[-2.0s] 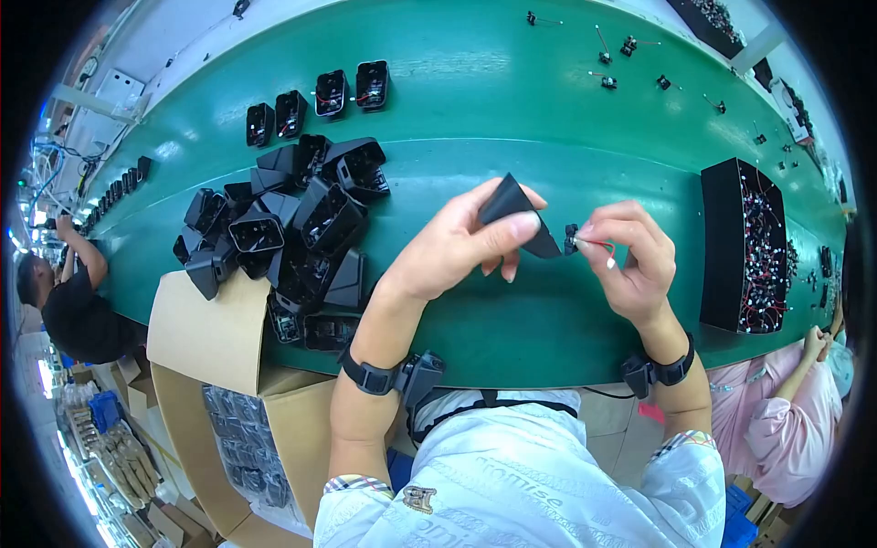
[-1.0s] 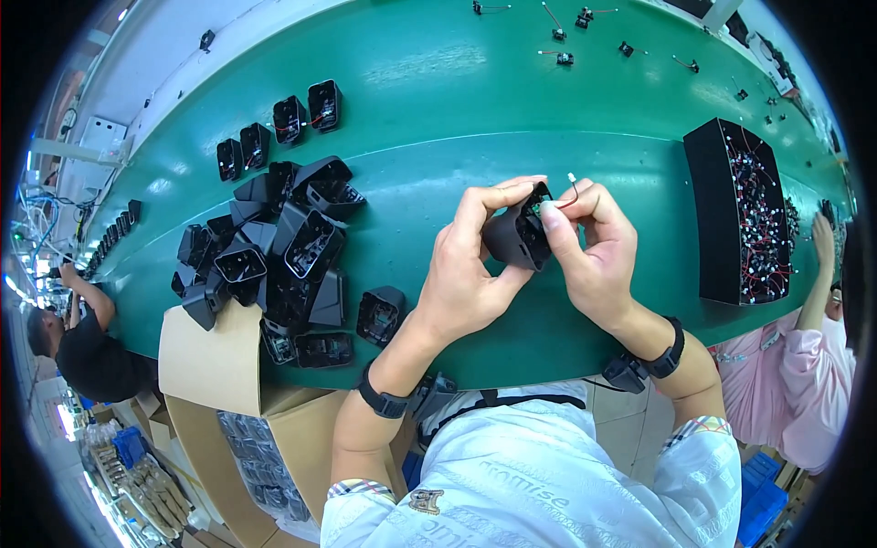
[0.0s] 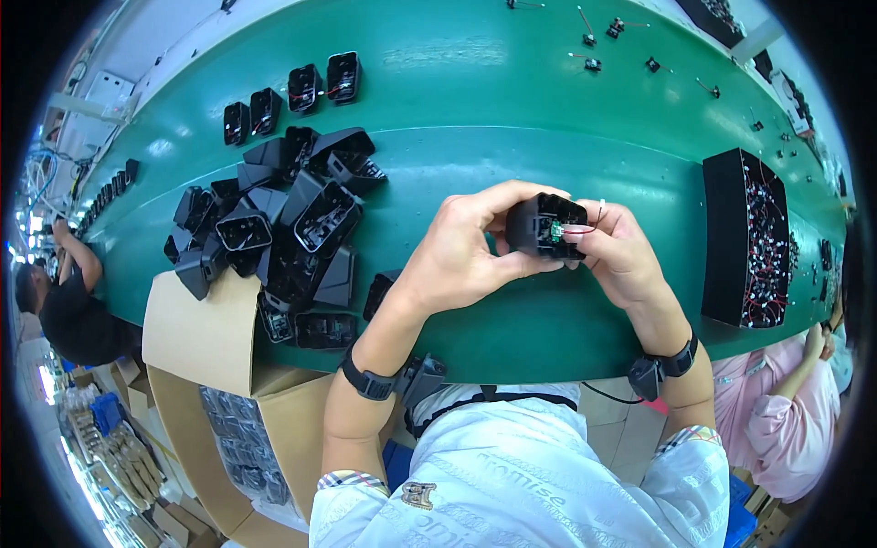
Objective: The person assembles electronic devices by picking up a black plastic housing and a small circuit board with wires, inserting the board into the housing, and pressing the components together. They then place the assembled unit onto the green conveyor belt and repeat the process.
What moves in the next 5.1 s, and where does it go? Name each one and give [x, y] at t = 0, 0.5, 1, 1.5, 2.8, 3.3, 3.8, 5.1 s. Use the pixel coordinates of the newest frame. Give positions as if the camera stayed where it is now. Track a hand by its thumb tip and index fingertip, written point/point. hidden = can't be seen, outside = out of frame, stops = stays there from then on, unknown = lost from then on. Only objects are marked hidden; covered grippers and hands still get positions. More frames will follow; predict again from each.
black plastic housing: [547, 227] [475, 218] [438, 218] [382, 229] [408, 230] [391, 89] [412, 83] [402, 84]
black plastic housing: [381, 295] [381, 295] [381, 295] [381, 295] [381, 295] [381, 295] [381, 295] [443, 275]
left hand: [552, 258]/[560, 199] [538, 202]/[530, 151] [521, 171]/[508, 144] [481, 144]/[504, 141] [487, 152]/[511, 163] [465, 151]/[417, 110] [485, 175]/[474, 149] [455, 304]/[433, 244]
right hand: [569, 230]/[556, 229] [568, 247]/[549, 201] [584, 196]/[529, 165] [551, 182]/[516, 146] [566, 207]/[529, 199] [475, 112]/[472, 93] [448, 117]/[447, 91] [527, 185]/[535, 162]

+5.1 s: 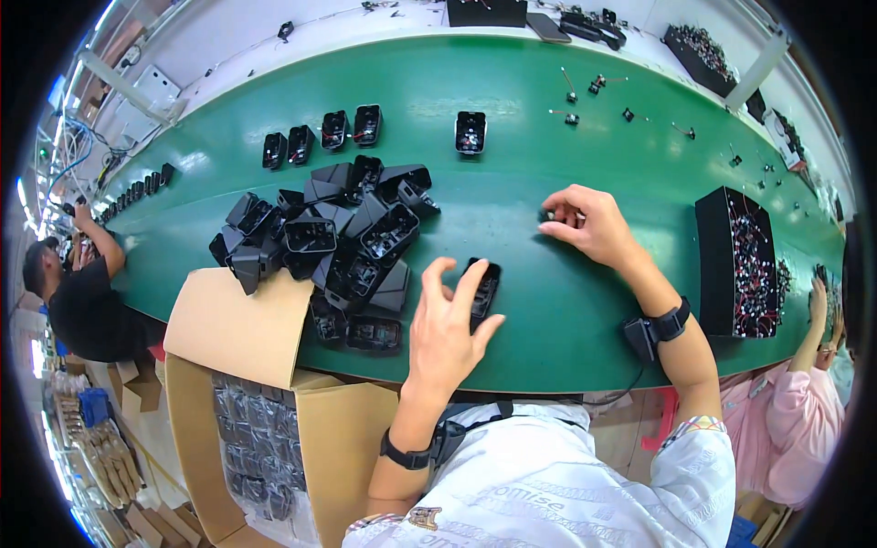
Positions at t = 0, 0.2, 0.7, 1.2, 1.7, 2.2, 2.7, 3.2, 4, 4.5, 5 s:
black plastic housing: [481, 292] [508, 307] [527, 278] [560, 241] [561, 247] [562, 249] [569, 237] [548, 258] [498, 220] [482, 120] [469, 122]
black plastic housing: [415, 199] [415, 199] [415, 199] [415, 199] [415, 199] [415, 199] [415, 199] [415, 199] [415, 199] [406, 189] [488, 197]
small circuit board with wires: [550, 215] [536, 217] [549, 223] [557, 261] [557, 268] [552, 270] [559, 259] hidden hidden hidden hidden
small circuit board with wires: [571, 119] [571, 119] [571, 119] [571, 119] [571, 119] [571, 119] [571, 119] [571, 119] [571, 119] [553, 116] [535, 114]
left hand: [488, 319]/[476, 264] [507, 337]/[493, 251] [528, 304]/[526, 229] [553, 284]/[553, 208] [556, 290]/[555, 215] [552, 288]/[557, 218] [567, 300]/[556, 206] [581, 275]/[533, 225] [519, 201]/[502, 201] [444, 208]/[414, 178] [508, 215]/[471, 165]
right hand: [549, 225]/[556, 205] [564, 229]/[562, 201] [559, 223]/[554, 216] [569, 268]/[573, 263] [571, 270]/[574, 266] [565, 274]/[564, 267] [579, 295]/[569, 260] [576, 294]/[568, 274] [545, 242]/[546, 222] [489, 147]/[492, 128] [533, 127]/[529, 108]

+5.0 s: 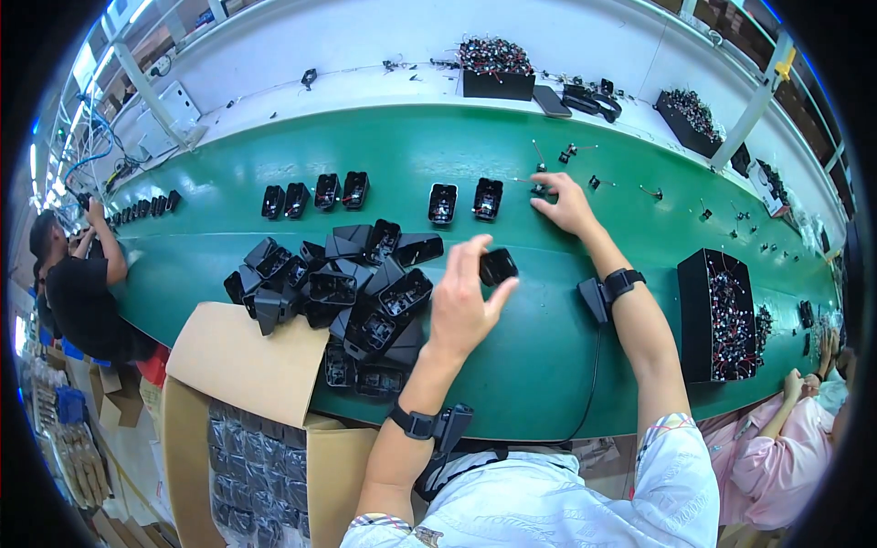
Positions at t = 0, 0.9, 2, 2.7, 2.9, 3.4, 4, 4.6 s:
black plastic housing: [497, 266] [546, 301] [549, 304] [552, 309] [551, 297] [558, 298] [559, 307] [547, 292]
small circuit board with wires: [540, 189] [564, 311] [567, 313] [536, 321] [523, 315] [540, 321] [542, 325] [531, 310]
left hand: [513, 282]/[486, 238] [549, 310]/[548, 268] [551, 329]/[555, 283] [556, 323]/[565, 284] [559, 316]/[555, 267] [550, 336]/[548, 256] [559, 331]/[555, 279] [560, 328]/[535, 265]
right hand: [537, 201]/[534, 183] [573, 313]/[573, 304] [584, 308]/[586, 302] [561, 319]/[563, 310] [562, 329]/[574, 281] [559, 330]/[574, 272] [554, 328]/[567, 264] [546, 332]/[564, 262]

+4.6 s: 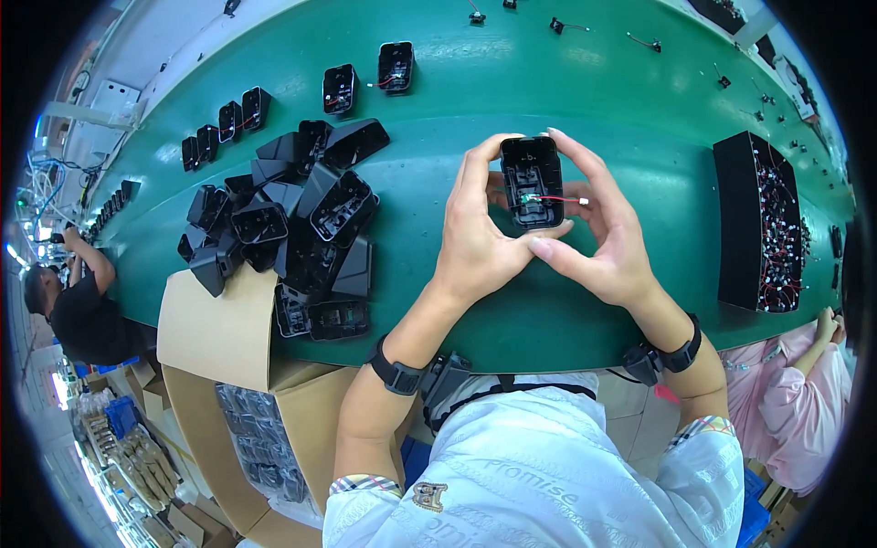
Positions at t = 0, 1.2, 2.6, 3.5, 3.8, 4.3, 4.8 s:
black plastic housing: [532, 182] [408, 60] stops
black plastic housing: [355, 142] [355, 142] [411, 133] [555, 236] [583, 245] [561, 183] [526, 178]
small circuit board with wires: hidden hidden [557, 91] [576, 181] [585, 193] [582, 172] [580, 184]
left hand: [564, 228]/[517, 140] [478, 165]/[465, 135] [451, 178]/[420, 130] [545, 269]/[565, 172] [548, 269]/[564, 188] [549, 230]/[532, 160] [541, 222]/[523, 185]
right hand: [542, 239]/[559, 133] [458, 100]/[455, 73] [553, 98]/[540, 79] [586, 180]/[578, 173] [586, 181]/[583, 173] [592, 178]/[589, 163] [589, 186]/[585, 181]

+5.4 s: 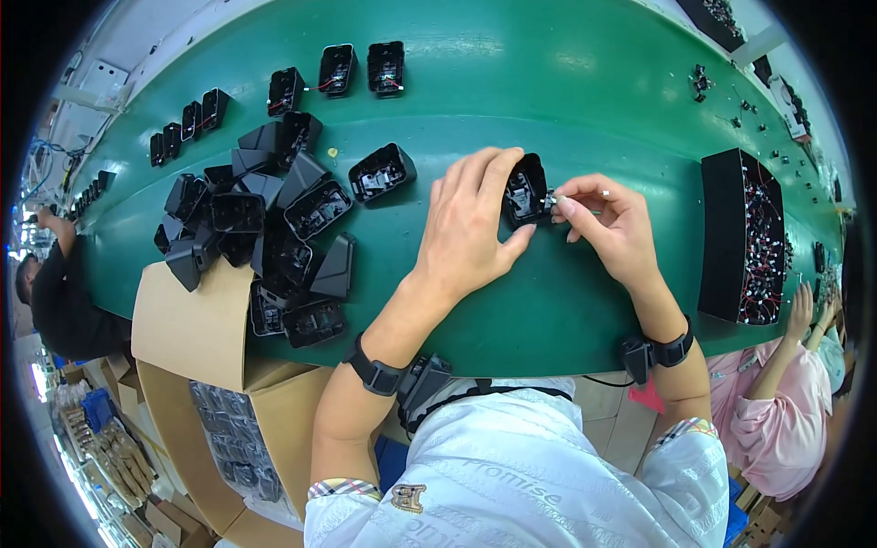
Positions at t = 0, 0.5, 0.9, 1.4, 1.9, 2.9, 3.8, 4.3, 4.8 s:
black plastic housing: [525, 190] [521, 184] [521, 184] [531, 207] [547, 213] [529, 235] [466, 56] [391, 55] [363, 62]
small circuit board with wires: [550, 203] [550, 221] [553, 213] [540, 210] [540, 225] hidden hidden hidden hidden
left hand: [527, 229]/[519, 151] [548, 232]/[535, 216] [535, 209]/[513, 178] [534, 246]/[520, 157] [541, 254]/[539, 166] [537, 208]/[510, 206] [453, 167]/[431, 133] [459, 190]/[425, 124] [451, 200]/[433, 134]
right hand: [564, 203]/[558, 193] [563, 225]/[561, 209] [565, 221]/[568, 211] [555, 216]/[554, 209] [555, 231]/[549, 218] [583, 243]/[538, 232] [494, 106]/[492, 81] [422, 101]/[408, 68] [665, 83]/[678, 75]

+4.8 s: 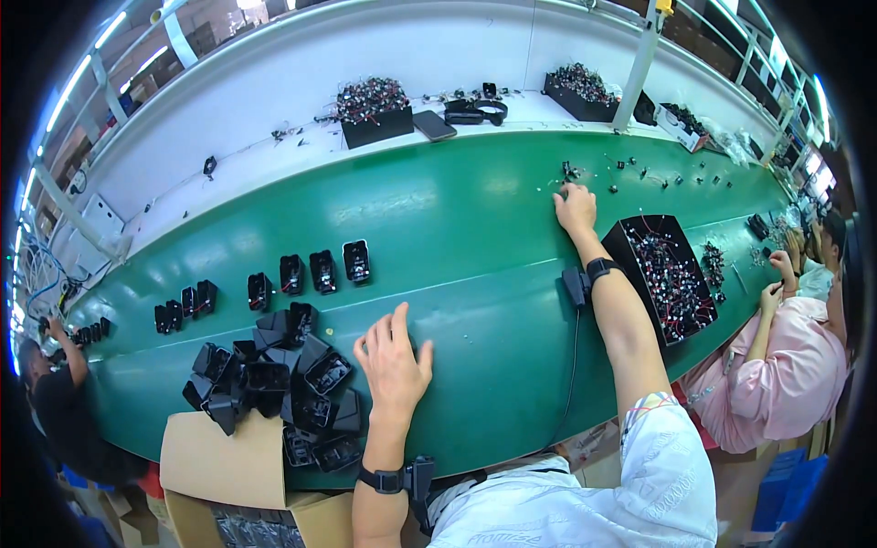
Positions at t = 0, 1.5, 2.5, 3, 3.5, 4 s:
black plastic housing: hidden [446, 349] [464, 358] [465, 348] [475, 368] [474, 379]
small circuit board with wires: [563, 192] [472, 330] [474, 343] [473, 335] [483, 371] [487, 382]
left hand: [419, 351]/[396, 307] [457, 370]/[435, 316] [456, 355]/[447, 318] [462, 366]/[453, 327] [470, 390]/[468, 332] [460, 386]/[469, 335]
right hand: [559, 194]/[567, 182] [483, 333]/[471, 321] [476, 353]/[465, 335] [487, 337]/[482, 333] [493, 375]/[491, 366] [496, 379]/[496, 372]

